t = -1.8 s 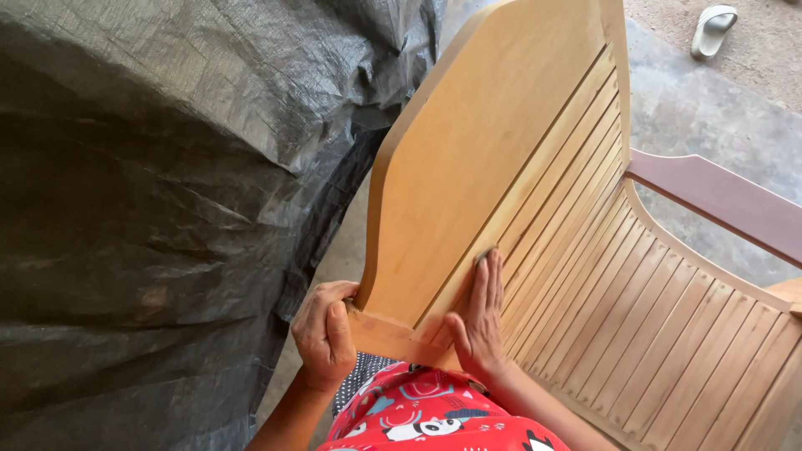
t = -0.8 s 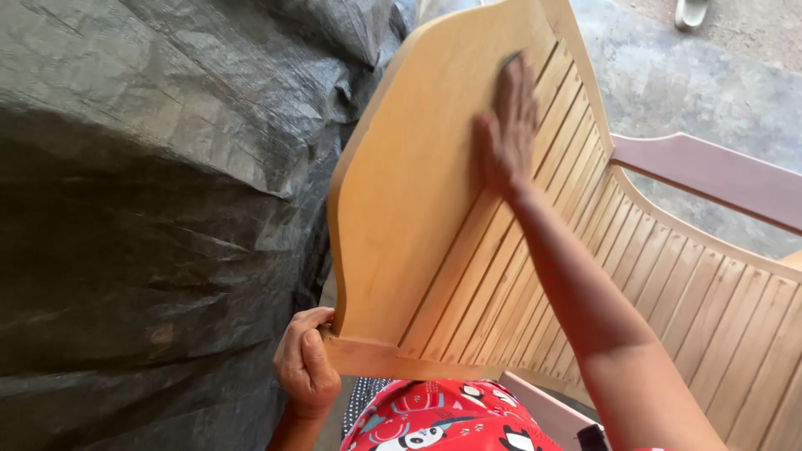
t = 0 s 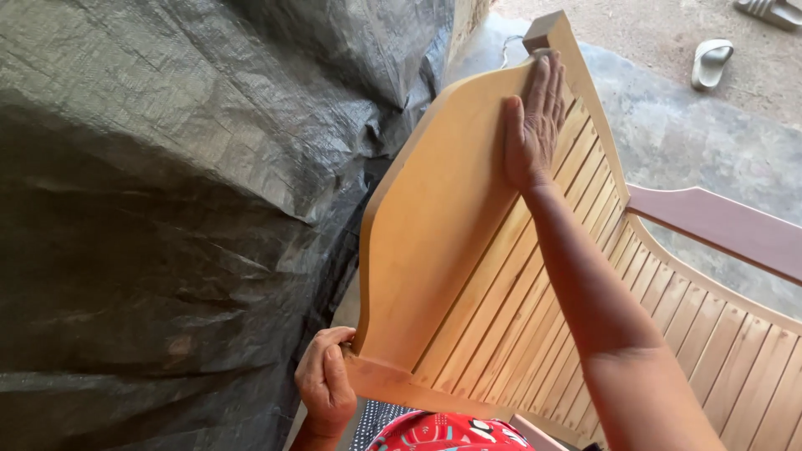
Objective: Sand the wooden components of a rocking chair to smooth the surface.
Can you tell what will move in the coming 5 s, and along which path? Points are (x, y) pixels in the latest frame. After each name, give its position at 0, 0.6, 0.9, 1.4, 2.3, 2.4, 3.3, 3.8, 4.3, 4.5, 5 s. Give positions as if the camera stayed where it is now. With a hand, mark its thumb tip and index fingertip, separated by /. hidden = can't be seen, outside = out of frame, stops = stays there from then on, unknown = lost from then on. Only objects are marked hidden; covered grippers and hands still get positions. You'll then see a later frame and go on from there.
dark sandpaper piece: (544, 58) (497, 112) (410, 233) (499, 180) (398, 268) (441, 186) (497, 71) (494, 54) (464, 149) (517, 127) (516, 174)
left hand: (330, 344)/(347, 331) (333, 337)/(349, 325) (332, 336)/(348, 325) (333, 338)/(349, 327) (329, 325)/(347, 318) (326, 330)/(345, 322) (321, 328)/(340, 318) (326, 329)/(342, 316) (322, 326)/(339, 316) (322, 323)/(339, 313) (321, 321)/(338, 307)
right hand: (499, 111)/(531, 63) (460, 181)/(487, 125) (405, 289)/(419, 231) (465, 231)/(498, 187) (400, 328)/(400, 272) (420, 252)/(441, 195) (457, 134)/(493, 79) (444, 127)/(480, 66) (440, 218)/(459, 159) (479, 178)/(514, 133) (491, 227)/(514, 178)

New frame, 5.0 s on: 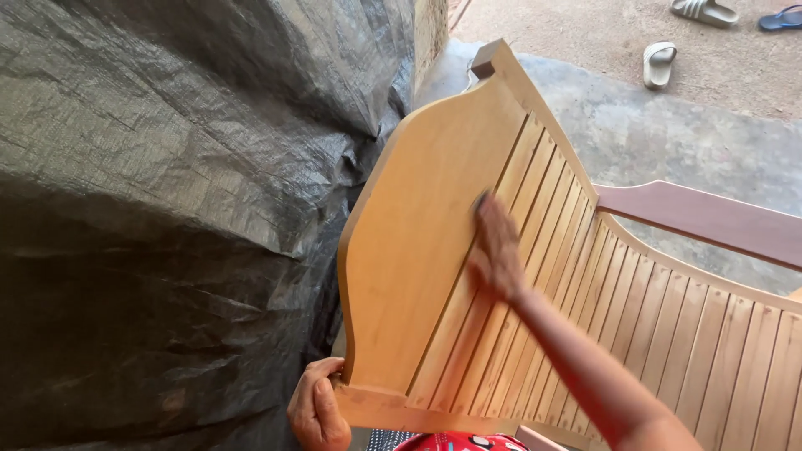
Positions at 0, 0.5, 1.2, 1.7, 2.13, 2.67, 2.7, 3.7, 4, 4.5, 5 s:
dark sandpaper piece: (482, 204) (507, 154) (465, 255) (496, 194) (488, 267) (497, 286) (490, 312) (508, 324) (554, 185) (518, 265) (480, 164)
left hand: (319, 377)/(335, 360) (318, 382)/(334, 364) (320, 379)/(336, 361) (318, 381)/(334, 366) (331, 380)/(343, 362) (335, 378)/(347, 362) (334, 377)/(347, 361) (335, 377)/(346, 359) (332, 389)/(342, 369) (329, 391)/(340, 370) (321, 388)/(335, 369)
right hand: (470, 257)/(482, 208) (487, 180)/(507, 156) (452, 305)/(472, 255) (475, 249)/(498, 205) (482, 311)/(496, 265) (482, 340)/(501, 289) (482, 358)/(496, 307) (500, 367)/(513, 322) (539, 207)/(559, 187) (503, 303)/(523, 265) (466, 221)/(482, 175)

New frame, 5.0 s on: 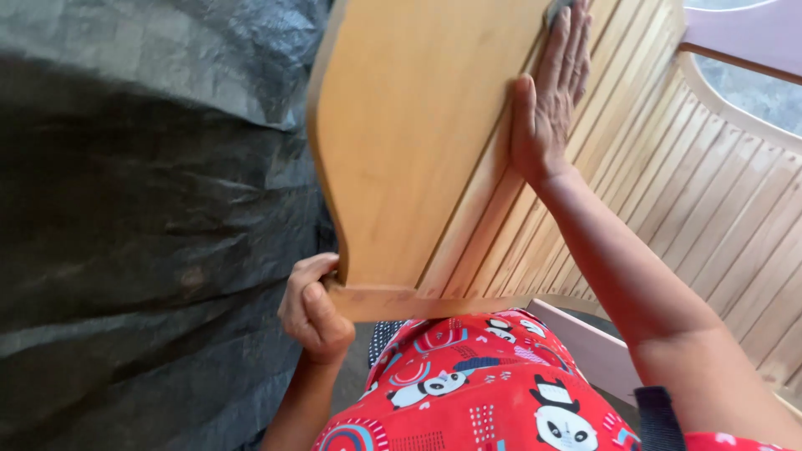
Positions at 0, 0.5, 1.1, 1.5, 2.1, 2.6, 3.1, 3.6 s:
dark sandpaper piece: (559, 13) (511, 80) (404, 220) (526, 20) (394, 190) (453, 239) (431, 341) (398, 373)
left hand: (310, 282)/(329, 263) (300, 281)/(320, 260) (303, 278)/(324, 257) (322, 286)/(330, 262) (314, 312)/(295, 261) (309, 323)/(294, 266) (295, 330)/(281, 272) (275, 341)/(265, 288)
right hand: (515, 101)/(555, 33) (497, 151)/(515, 94) (420, 261)/(421, 205) (483, 80)/(532, 27) (391, 229)/(408, 188) (471, 262)/(479, 235) (426, 345)/(440, 345) (383, 374)/(386, 374)

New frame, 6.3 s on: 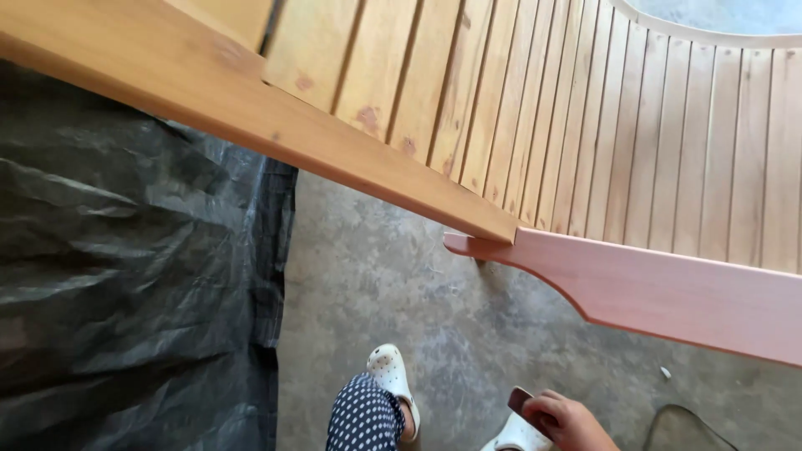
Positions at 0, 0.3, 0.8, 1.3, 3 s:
dark sandpaper piece: (524, 403) (484, 351) (471, 338) (472, 345) (523, 339)
left hand: (311, 428)/(303, 427) (389, 275)/(373, 240) (456, 262)/(436, 233) (448, 276)/(432, 251) (536, 355)/(526, 324)
right hand: (536, 420)/(525, 408) (498, 365)/(489, 357) (480, 355)/(474, 346) (480, 360)/(475, 352) (658, 366)/(700, 357)

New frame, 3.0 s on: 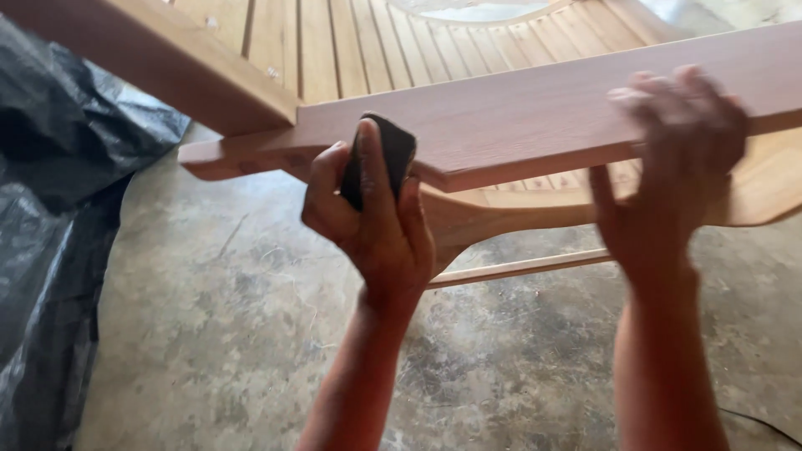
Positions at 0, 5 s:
dark sandpaper piece: (378, 160) (462, 92)
left hand: (413, 181)/(366, 128) (499, 156)/(467, 106)

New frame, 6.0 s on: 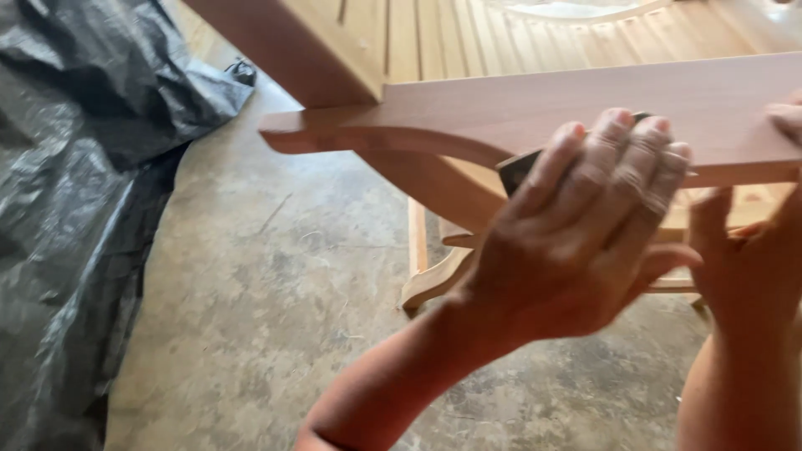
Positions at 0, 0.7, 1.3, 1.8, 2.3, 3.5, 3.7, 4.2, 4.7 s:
dark sandpaper piece: (551, 163) outside outside (710, 134) (551, 175) (682, 188) (693, 157) (440, 127) hidden
left hand: (690, 261)/(671, 157) (159, 284)/(179, 254) (200, 121)/(220, 67) (223, 127)/(224, 59) (227, 128)/(226, 66) (272, 122)/(245, 69) (274, 121)/(240, 59) (268, 127)/(235, 59) (255, 138)/(237, 66)
right hand: (716, 172)/(771, 132) outside outside (728, 191)/(751, 148) (512, 257)/(562, 165) (588, 256)/(698, 185) (696, 220)/(727, 140) (464, 203)/(459, 118) unknown

